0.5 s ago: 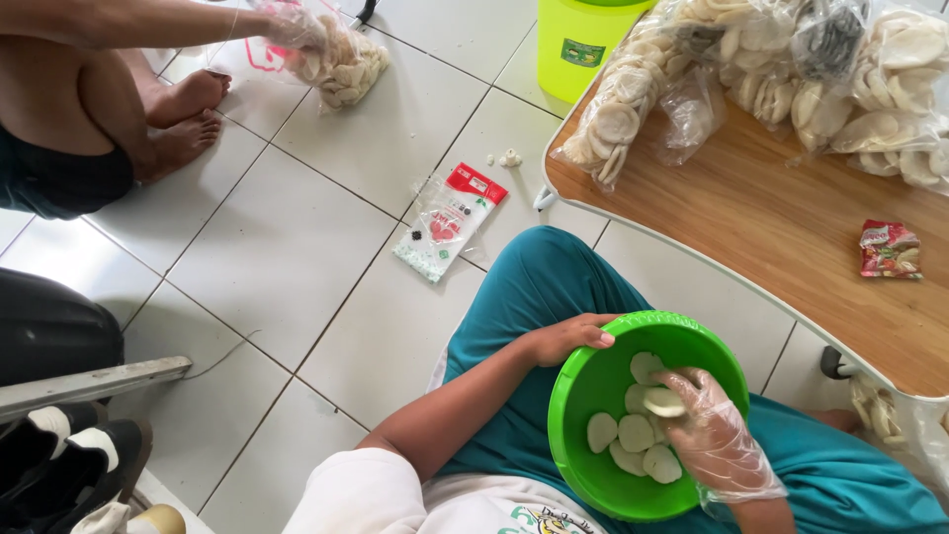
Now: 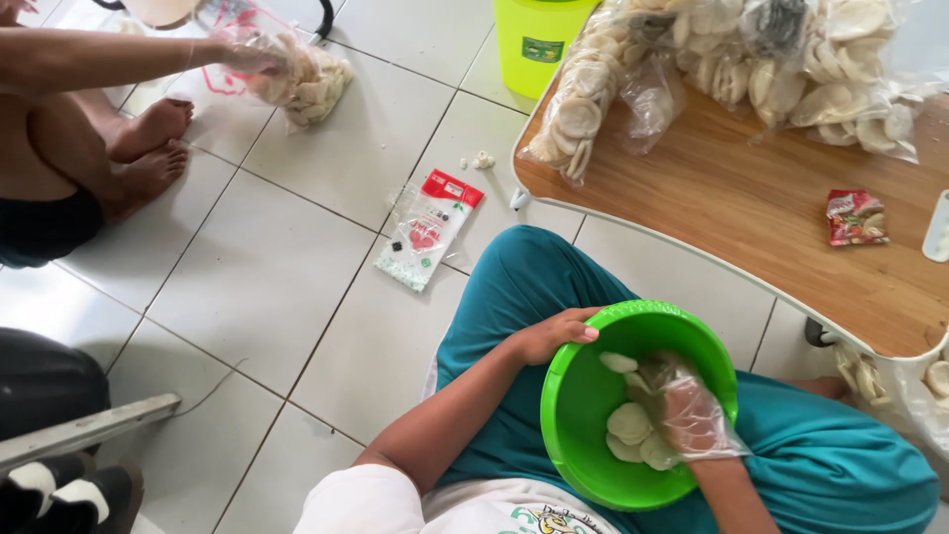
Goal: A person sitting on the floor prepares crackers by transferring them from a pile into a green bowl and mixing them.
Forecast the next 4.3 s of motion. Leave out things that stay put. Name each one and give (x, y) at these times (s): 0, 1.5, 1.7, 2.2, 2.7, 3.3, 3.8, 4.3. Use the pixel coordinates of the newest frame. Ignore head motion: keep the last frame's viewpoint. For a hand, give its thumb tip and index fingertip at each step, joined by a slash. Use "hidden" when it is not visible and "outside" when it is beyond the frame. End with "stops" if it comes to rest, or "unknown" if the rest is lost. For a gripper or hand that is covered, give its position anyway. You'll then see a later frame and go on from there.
green plastic bowl: (639, 405) (662, 381) (661, 383) (665, 380) (663, 380) (673, 378) (669, 386) (661, 403)
handful of round white crackers: (639, 415) (639, 407) (617, 410) (653, 382) (633, 397) (688, 377) (670, 399) (670, 399)
left hand: (602, 337)/(635, 325) (615, 332)/(654, 309) (619, 331)/(656, 306) (624, 330)/(662, 311) (619, 332)/(656, 312) (634, 331)/(670, 318) (626, 334)/(665, 314) (597, 322)/(640, 308)
right hand: (623, 408)/(628, 354) (647, 406)/(658, 360) (611, 435)/(618, 379) (675, 384)/(662, 340) (633, 403)/(635, 367) (722, 373)/(730, 344) (734, 371)/(747, 357) (756, 398)/(776, 399)

